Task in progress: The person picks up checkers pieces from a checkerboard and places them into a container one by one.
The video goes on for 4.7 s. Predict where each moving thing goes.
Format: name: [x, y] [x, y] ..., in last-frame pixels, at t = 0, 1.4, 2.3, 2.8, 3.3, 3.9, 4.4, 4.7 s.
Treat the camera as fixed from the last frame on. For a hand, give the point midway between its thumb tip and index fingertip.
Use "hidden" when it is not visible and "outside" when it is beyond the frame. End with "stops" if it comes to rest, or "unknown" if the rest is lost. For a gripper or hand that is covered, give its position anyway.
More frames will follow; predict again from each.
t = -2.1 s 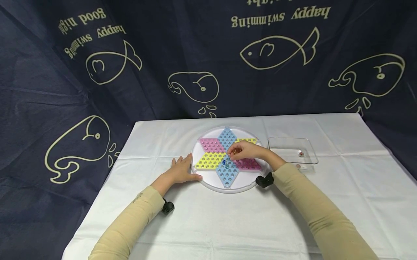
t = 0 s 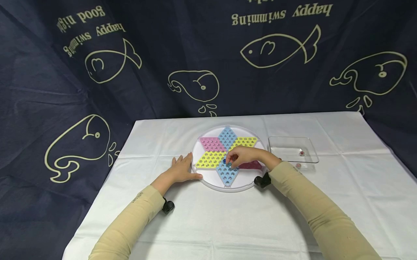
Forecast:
clear teal glass marble: [229, 165] [239, 151] [255, 141] [266, 136] [278, 135] [288, 134] [295, 133] [299, 132]
right hand: [234, 167] [243, 154] [259, 143] [269, 139] [281, 136] [291, 136] [298, 135] [302, 134]

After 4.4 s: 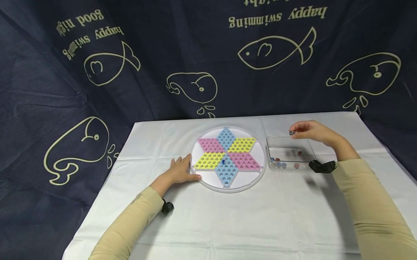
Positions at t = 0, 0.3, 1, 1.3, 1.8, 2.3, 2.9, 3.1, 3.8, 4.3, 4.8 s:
clear teal glass marble: [292, 133] [296, 132] [303, 134] [282, 159] stops
right hand: [296, 135] [299, 134] [307, 136] [307, 137] [297, 135] [272, 133] [250, 137] [245, 139] [233, 150] [228, 156] [227, 159]

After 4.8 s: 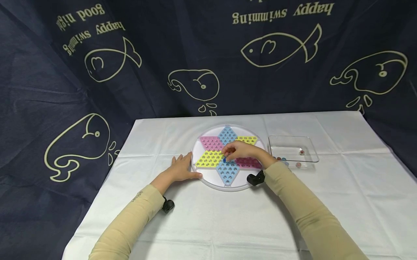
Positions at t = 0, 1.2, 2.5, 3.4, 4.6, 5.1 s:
dark blue marble: [225, 160] [225, 160] [232, 150] [245, 140] [273, 130] [282, 129]
right hand: [228, 158] [229, 163] [235, 153] [249, 143] [275, 131] [285, 131]

